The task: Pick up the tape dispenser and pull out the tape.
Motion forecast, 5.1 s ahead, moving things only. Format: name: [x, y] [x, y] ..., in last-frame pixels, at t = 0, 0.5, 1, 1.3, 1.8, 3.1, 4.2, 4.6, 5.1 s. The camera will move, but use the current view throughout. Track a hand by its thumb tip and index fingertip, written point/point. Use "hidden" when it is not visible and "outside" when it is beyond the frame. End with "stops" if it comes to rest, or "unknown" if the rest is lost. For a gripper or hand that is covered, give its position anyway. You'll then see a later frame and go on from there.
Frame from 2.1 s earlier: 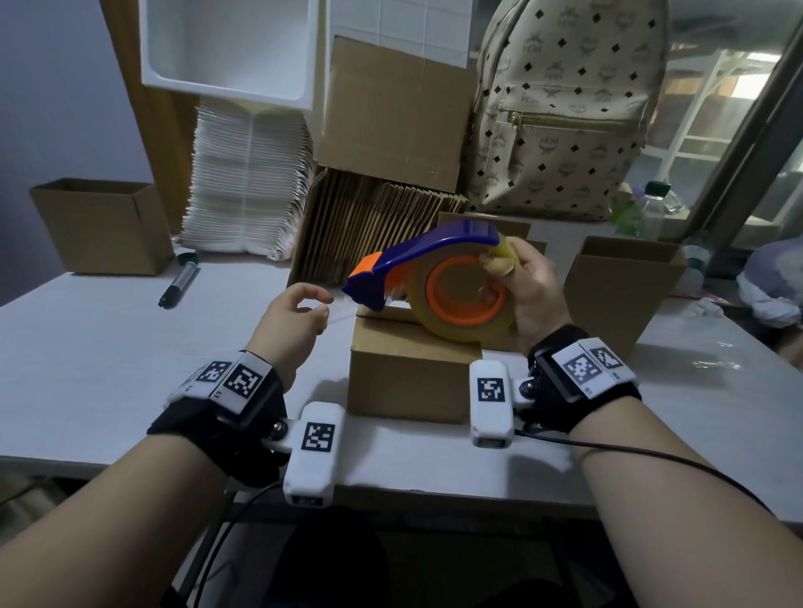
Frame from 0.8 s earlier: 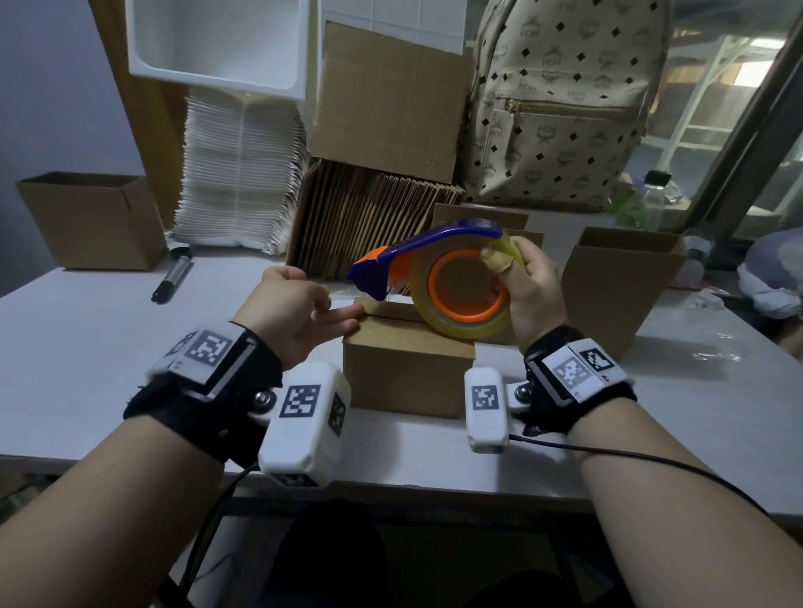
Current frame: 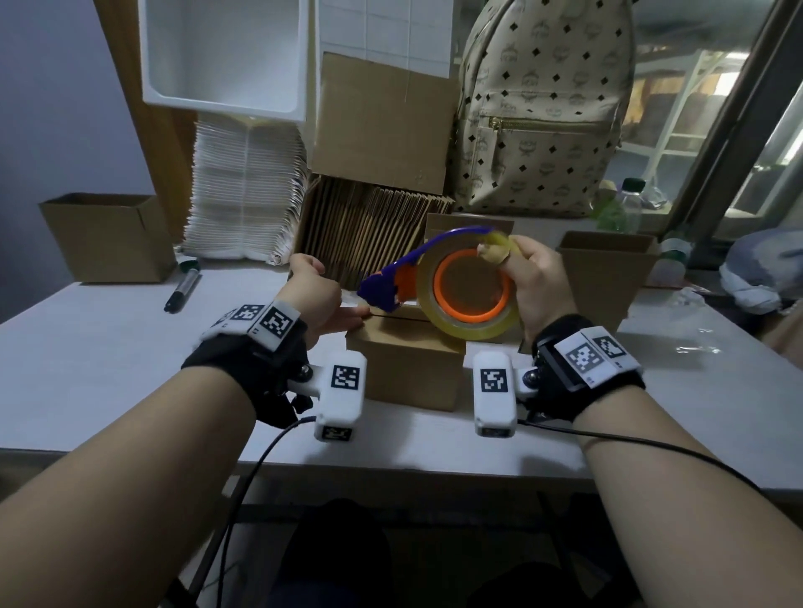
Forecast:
blue and orange tape dispenser: [452, 281] [445, 285] [448, 284] [444, 286] [442, 287] [449, 286] [450, 287] [469, 281] [477, 281]
small brown cardboard box: [406, 359] [406, 359] [406, 359] [406, 359] [406, 359] [414, 357] [415, 357] [437, 355] [439, 350]
left hand: [334, 302]/[325, 266] [334, 313]/[323, 288] [326, 300]/[310, 269] [325, 306]/[308, 285] [329, 317]/[328, 306] [356, 324]/[356, 286] [374, 305]/[385, 288] [394, 307]/[410, 292] [399, 308]/[421, 289]
right hand: [479, 240]/[475, 253] [464, 252]/[460, 252] [468, 254]/[466, 252] [465, 253]/[457, 250] [465, 259]/[455, 252] [465, 258]/[460, 251] [467, 262]/[462, 253] [486, 260]/[478, 248] [501, 267]/[490, 251]

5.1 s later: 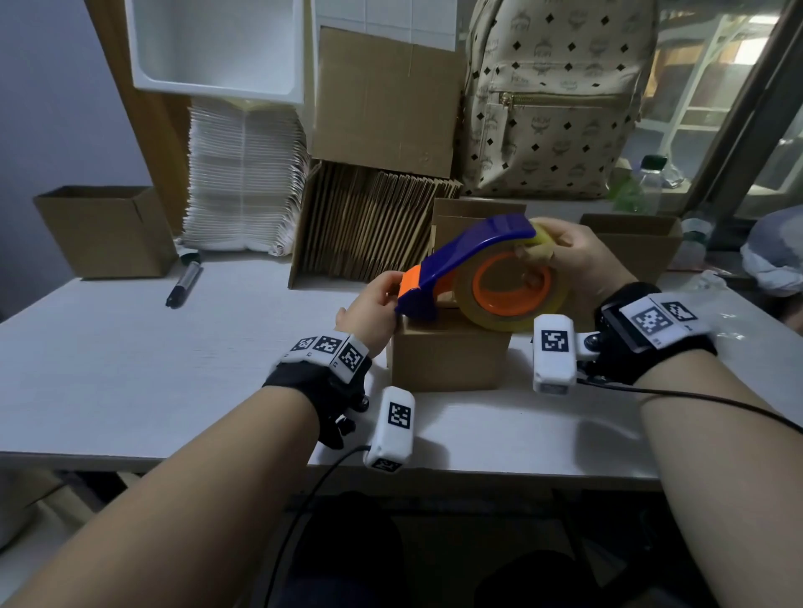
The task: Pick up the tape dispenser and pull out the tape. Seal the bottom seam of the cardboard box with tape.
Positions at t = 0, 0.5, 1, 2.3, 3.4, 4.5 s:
blue and orange tape dispenser: [489, 271] [489, 266] [490, 261] [500, 258] [504, 264] [514, 295]
small brown cardboard box: [449, 343] [451, 340] [454, 338] [461, 339] [451, 339] [399, 341]
left hand: [406, 300]/[429, 279] [395, 303]/[414, 276] [433, 300]/[431, 313] [469, 307]/[455, 301] [429, 354]/[421, 288] [368, 358]/[378, 287]
right hand: [516, 255]/[503, 238] [515, 249]/[503, 235] [510, 258]/[519, 171] [525, 233]/[497, 193] [549, 248]/[507, 203] [548, 292]/[517, 248]

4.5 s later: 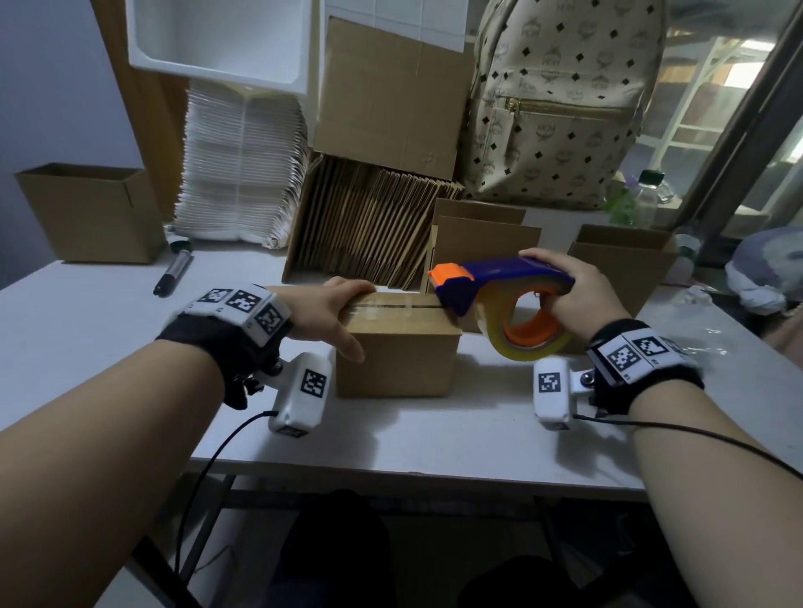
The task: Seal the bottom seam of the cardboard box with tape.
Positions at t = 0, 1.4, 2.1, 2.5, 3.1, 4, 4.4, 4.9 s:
blue and orange tape dispenser: [512, 302] [525, 316] [526, 323] [527, 318] [524, 319] [514, 304] [517, 304] [531, 269]
small brown cardboard box: [398, 343] [392, 338] [377, 336] stops
left hand: [364, 359]/[376, 287] [402, 350]/[372, 268] [444, 333]/[400, 271] [440, 352]/[402, 272] [432, 360]/[425, 277] [431, 358]/[409, 273] stops
right hand: [546, 300]/[518, 255] [570, 310]/[535, 268] [570, 318]/[539, 275] [576, 313]/[541, 267] [575, 319]/[537, 270] [564, 290]/[523, 248] [529, 278]/[492, 252] [590, 262]/[547, 213]

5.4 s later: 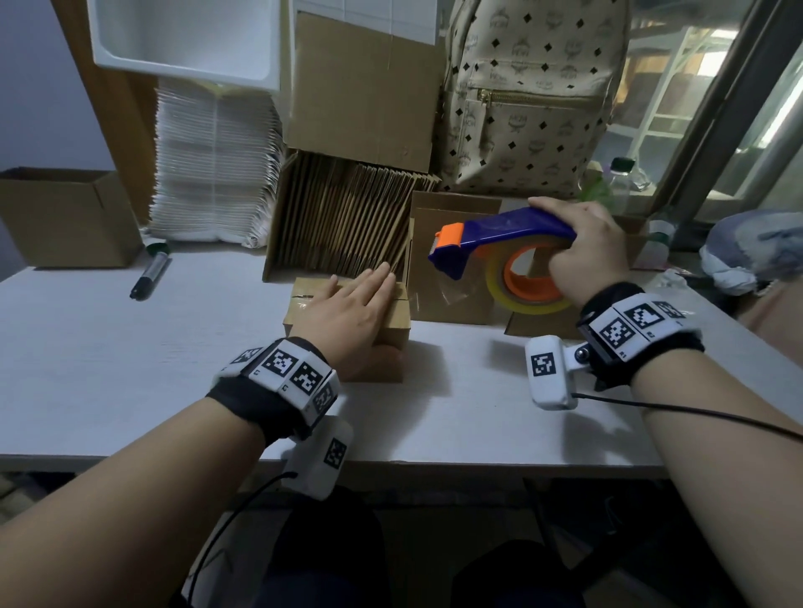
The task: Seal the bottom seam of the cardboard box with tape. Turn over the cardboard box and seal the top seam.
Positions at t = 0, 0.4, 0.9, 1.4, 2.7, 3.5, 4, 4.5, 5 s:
blue and orange tape dispenser: [514, 255] [513, 253] [508, 262] [507, 265] [471, 261] [497, 215] [452, 226] [407, 242] [416, 238]
small brown cardboard box: [350, 328] [350, 329] [349, 330] [350, 330] [342, 336] [367, 312] [358, 295] [340, 318] [351, 313]
left hand: [407, 344]/[395, 266] [405, 343]/[409, 280] [403, 358]/[408, 317] [397, 343]/[390, 269] [364, 364]/[354, 292] [365, 304]/[322, 249] [352, 313]/[297, 271] [353, 283]/[295, 223] [326, 278]/[331, 276]
right hand: [572, 250]/[538, 196] [570, 250]/[541, 197] [563, 257]/[536, 206] [565, 262]/[540, 210] [520, 263]/[504, 213] [528, 244]/[531, 201] [486, 243]/[487, 199] [438, 241]/[438, 194] [446, 239]/[446, 192]

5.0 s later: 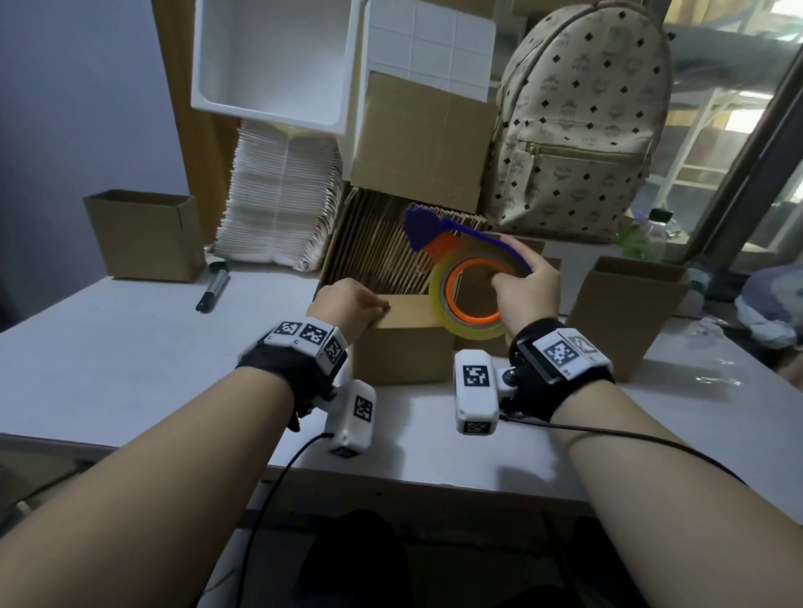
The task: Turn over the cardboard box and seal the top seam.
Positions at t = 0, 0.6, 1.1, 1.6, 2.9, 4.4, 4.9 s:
blue and orange tape dispenser: [469, 273] [428, 256] [414, 266] [411, 268] [408, 263] [450, 268] [469, 269]
small brown cardboard box: [404, 338] [402, 325] [412, 323] stops
left hand: [382, 304]/[385, 303] [378, 303]/[361, 268] [372, 306]/[348, 267] [361, 275]/[361, 289] [331, 270]/[332, 269] unknown
right hand: [498, 277]/[501, 234] [457, 254]/[458, 212] [449, 261]/[433, 216] [450, 263]/[431, 217] [450, 252]/[420, 206] [483, 246]/[448, 211] [508, 256]/[477, 214]

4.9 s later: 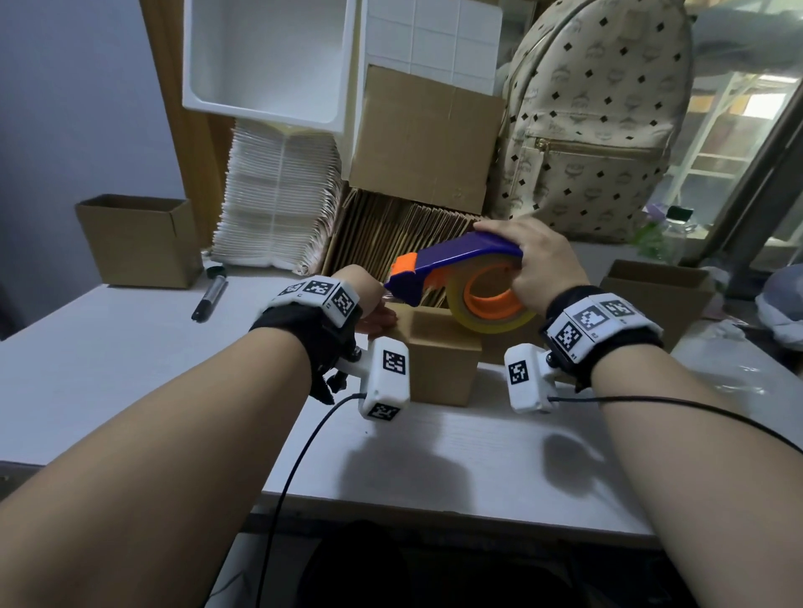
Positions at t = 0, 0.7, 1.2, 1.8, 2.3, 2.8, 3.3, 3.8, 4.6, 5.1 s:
blue and orange tape dispenser: [474, 277] [508, 287] [505, 294] [518, 286] [560, 289] [542, 288] [532, 294] [550, 296] [566, 306] [568, 312]
right hand: [516, 263]/[482, 219] [550, 272]/[521, 232] [552, 282]/[518, 239] [564, 278]/[523, 235] [602, 281]/[573, 238] [581, 278]/[553, 235] [574, 280]/[544, 242] [593, 282]/[563, 244] [611, 290]/[578, 255] [612, 294]/[582, 261]

